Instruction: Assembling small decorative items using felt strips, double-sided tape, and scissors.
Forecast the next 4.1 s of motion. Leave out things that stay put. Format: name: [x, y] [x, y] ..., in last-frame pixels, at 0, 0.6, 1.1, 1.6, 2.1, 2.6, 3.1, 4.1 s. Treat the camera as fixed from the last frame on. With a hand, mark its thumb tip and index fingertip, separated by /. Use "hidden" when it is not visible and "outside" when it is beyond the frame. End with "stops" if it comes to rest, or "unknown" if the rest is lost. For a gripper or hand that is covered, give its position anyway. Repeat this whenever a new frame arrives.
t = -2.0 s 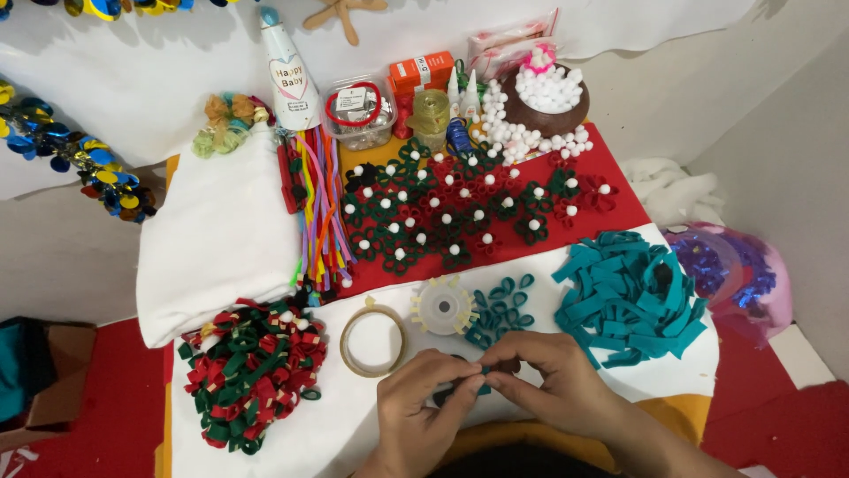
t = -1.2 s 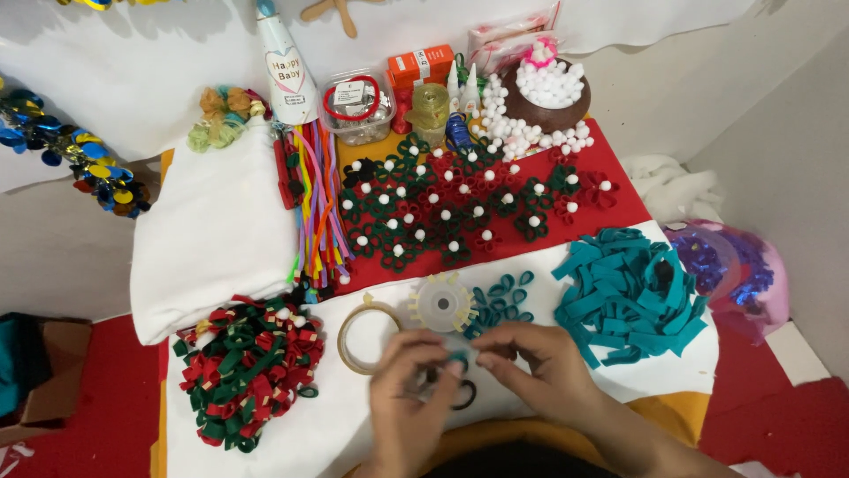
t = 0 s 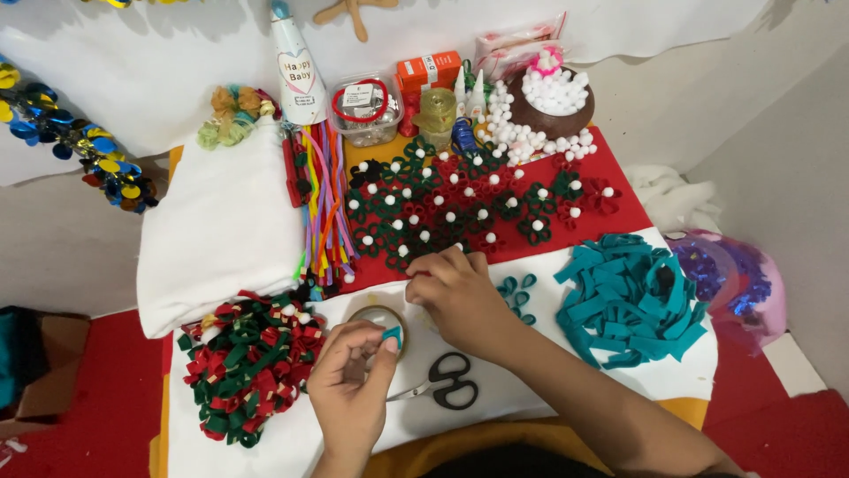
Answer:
teal felt strip: [391, 336] [429, 359] [424, 351] [421, 347] [424, 349] [424, 343] [423, 343] [426, 351]
left hand: [393, 342]/[389, 336] [428, 362]/[425, 364] [427, 354]/[423, 353] [425, 350]/[422, 348] stops
right hand: [423, 293]/[417, 302] [439, 343]/[438, 348] [433, 341]/[426, 335] [430, 343]/[427, 336] [430, 341]/[424, 330] [441, 334]/[425, 325] [448, 351]/[441, 346] [436, 353]/[429, 330]

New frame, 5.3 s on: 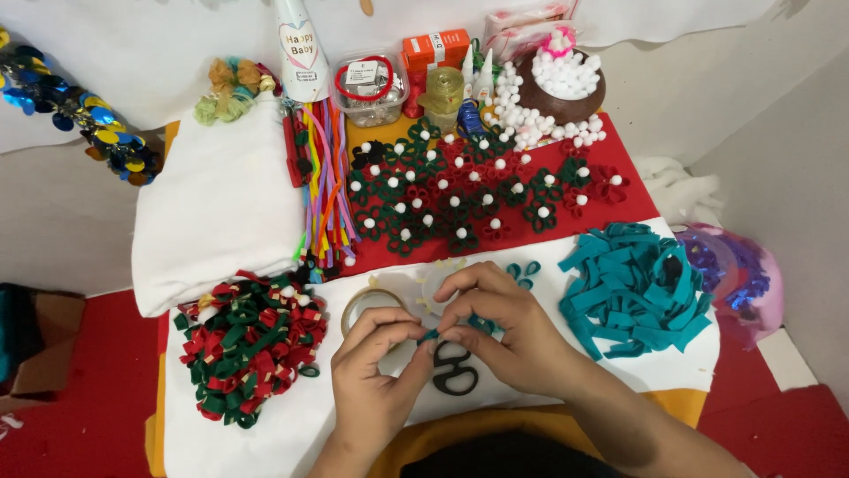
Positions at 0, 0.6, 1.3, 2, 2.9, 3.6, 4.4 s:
teal felt strip: [430, 336] [430, 338] [433, 341] [449, 350] [448, 335] [445, 335] hidden
left hand: [430, 338]/[426, 333] [434, 342]/[429, 333] [433, 340]/[435, 334] [443, 352]/[445, 343] [434, 340]/[442, 327] [436, 342]/[442, 321] [447, 360]/[464, 345]
right hand: [448, 329]/[441, 330] [441, 331]/[440, 326] [447, 338]/[442, 331] [453, 346]/[458, 348] [460, 351]/[456, 328] [450, 351]/[460, 341] [471, 349]/[457, 366]

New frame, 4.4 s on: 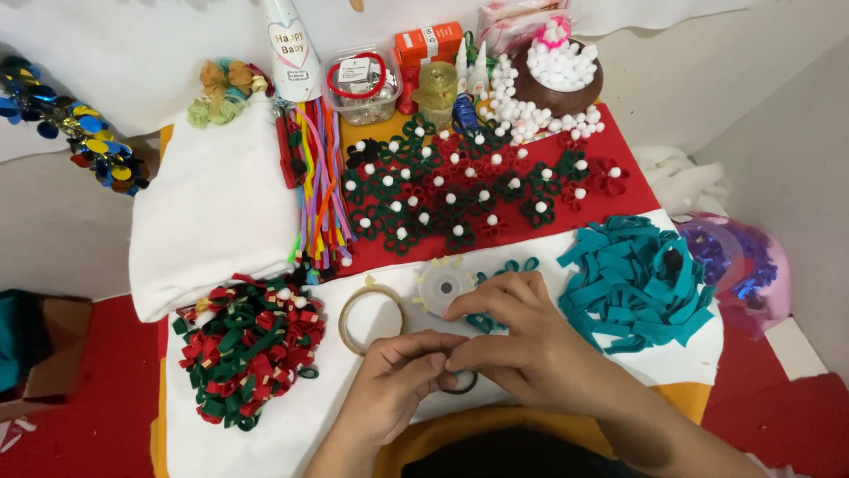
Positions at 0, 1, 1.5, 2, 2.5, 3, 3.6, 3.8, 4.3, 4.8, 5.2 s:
teal felt strip: hidden [456, 364] [462, 371] [462, 392] [464, 386] [463, 387] hidden hidden hidden hidden [470, 358]
small piece of double-sided tape: hidden [456, 368] [460, 374] [463, 392] hidden hidden hidden hidden hidden hidden hidden
left hand: [445, 358]/[463, 343] [465, 380]/[465, 345] [464, 376]/[470, 350] [470, 399]/[478, 378] [473, 394]/[477, 381] [458, 388]/[466, 344] [464, 384]/[460, 347] [464, 380]/[465, 350] [459, 370]/[485, 370] [461, 372]/[485, 375] [457, 373]/[483, 354]
right hand: [466, 348]/[453, 366] [458, 375]/[455, 348] [456, 390]/[449, 351] [479, 388]/[456, 369] [464, 393]/[453, 382] [470, 385]/[461, 382] [472, 387]/[461, 388] [477, 378]/[463, 379] [470, 374]/[467, 367] [468, 369]/[468, 369] [466, 370]/[464, 355]

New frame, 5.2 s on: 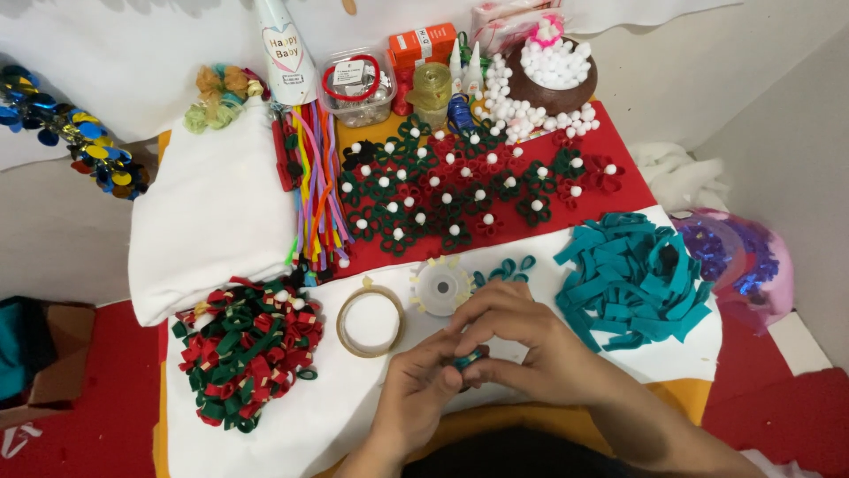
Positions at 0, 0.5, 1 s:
teal felt strip: [467, 358] [575, 254] [525, 249]
left hand: [455, 374]/[481, 354] [435, 351]/[459, 329] [422, 339]/[444, 322]
right hand: [463, 371]/[461, 356] [580, 269]/[586, 252] [540, 239]/[521, 243]

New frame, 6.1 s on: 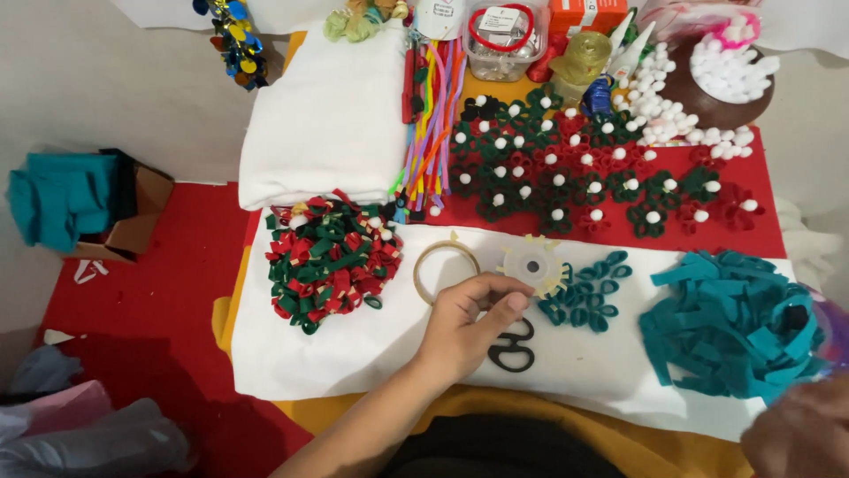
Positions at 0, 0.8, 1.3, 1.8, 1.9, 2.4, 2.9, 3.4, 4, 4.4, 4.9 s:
teal felt strip: hidden hidden hidden [580, 356] [567, 373] [574, 379] [569, 372] [566, 372] [563, 365] [561, 367] [553, 349]
left hand: [523, 296]/[529, 292] [497, 294]/[507, 290] [489, 291]/[502, 293] [533, 334]/[556, 323] [545, 354]/[572, 346] [523, 364]/[580, 385] [561, 383]/[575, 379] [569, 379]/[561, 362] [563, 369]/[558, 352] [565, 374]/[557, 355] [553, 351]/[550, 351]

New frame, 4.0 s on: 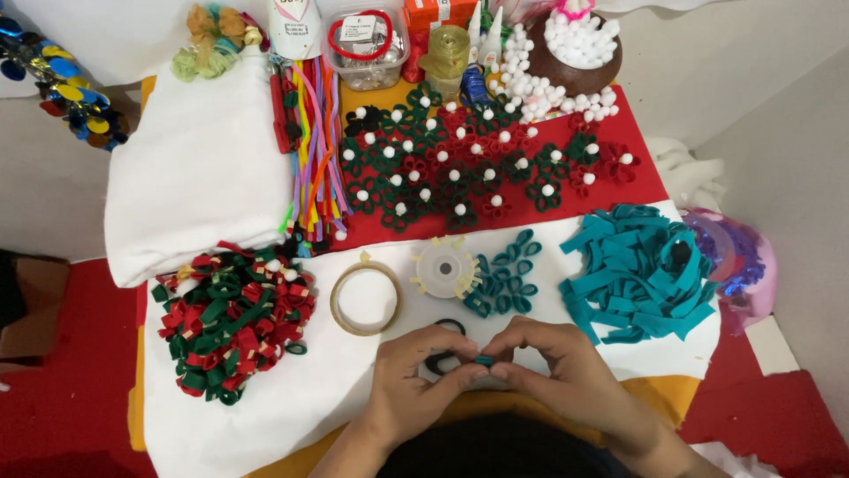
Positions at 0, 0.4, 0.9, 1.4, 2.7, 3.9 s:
teal felt strip: [484, 361] [482, 365] [476, 347] [468, 351] [423, 349] [443, 351]
left hand: [484, 367]/[475, 351] [487, 371]/[475, 355] [474, 349]/[472, 350] [466, 346]/[462, 350] [421, 343]/[413, 348] [439, 347]/[432, 350]
right hand: [493, 367]/[483, 354] [491, 366]/[482, 360] [485, 350]/[479, 346] [500, 300]/[496, 296] [428, 279]/[431, 298] [442, 335]/[439, 336]

